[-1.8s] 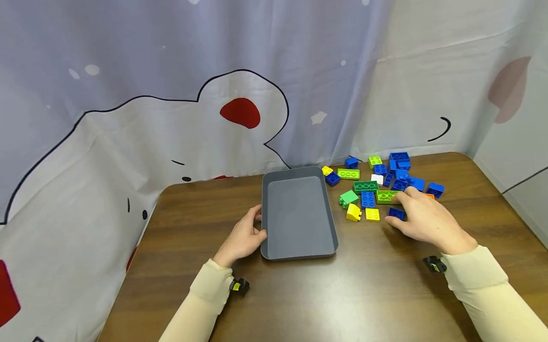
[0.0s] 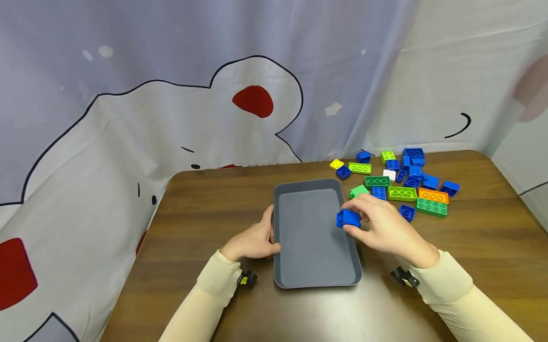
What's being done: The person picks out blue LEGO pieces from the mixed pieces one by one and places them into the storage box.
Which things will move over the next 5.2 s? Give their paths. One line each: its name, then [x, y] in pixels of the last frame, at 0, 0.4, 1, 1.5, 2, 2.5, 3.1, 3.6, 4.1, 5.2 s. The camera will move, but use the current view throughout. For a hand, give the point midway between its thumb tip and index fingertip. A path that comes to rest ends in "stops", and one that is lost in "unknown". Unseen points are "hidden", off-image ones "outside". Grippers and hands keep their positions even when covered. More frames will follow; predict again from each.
tall blue brick: [348, 219] [328, 230] [328, 238] [322, 240] stops
square blue brick: [343, 173] [343, 173] [343, 173] [343, 173] [343, 173] [343, 173] [342, 175] [344, 175] [351, 181] [335, 256]
right hand: [338, 219] [319, 229] [317, 236] [316, 233] [328, 211] [338, 179] [335, 176] [337, 175] [344, 182] [328, 257]

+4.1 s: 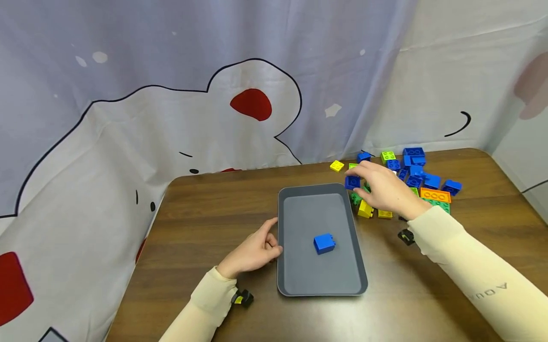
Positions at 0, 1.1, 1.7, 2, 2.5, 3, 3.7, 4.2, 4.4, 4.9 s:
square blue brick: [352, 182] [338, 259] [331, 274] [325, 275] stops
square blue brick: [409, 213] [409, 213] [409, 213] [409, 213] [409, 213] [410, 214] [410, 214] [408, 216] [409, 216] [383, 221]
right hand: [345, 184] [331, 261] [324, 274] [322, 275] [353, 237] [386, 217] [400, 214] [400, 216] [400, 215] [376, 221]

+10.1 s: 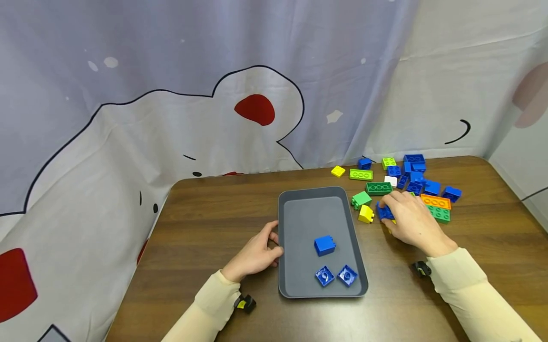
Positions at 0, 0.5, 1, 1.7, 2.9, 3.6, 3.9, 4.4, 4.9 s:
rectangular blue brick: [385, 212] [386, 212] [370, 215] [348, 243] [327, 263] stops
right hand: [376, 214] [376, 214] [362, 217] [339, 246] [333, 265] [350, 225] [355, 208] [356, 189] [354, 174]

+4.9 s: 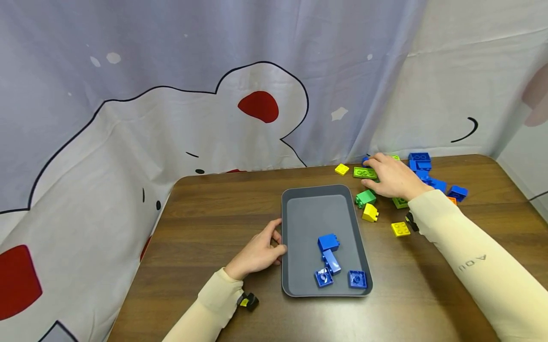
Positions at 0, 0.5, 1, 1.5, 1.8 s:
small blue brick: [366, 161] [366, 162] [378, 168] [385, 171] [385, 169]
right hand: [359, 173] [358, 168] [371, 168] [380, 167] [379, 168]

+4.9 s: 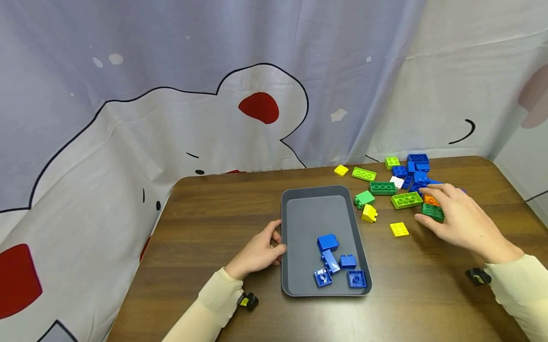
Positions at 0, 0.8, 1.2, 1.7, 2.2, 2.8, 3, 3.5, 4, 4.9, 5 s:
small blue brick: hidden [452, 195] [455, 196] [465, 201] [440, 209] [386, 238] [369, 251] [344, 276] [342, 277] stops
right hand: [411, 203] [435, 190] [442, 194] [452, 199] [426, 207] [374, 237] [359, 250] [337, 276] [325, 294] [348, 264] [361, 249]

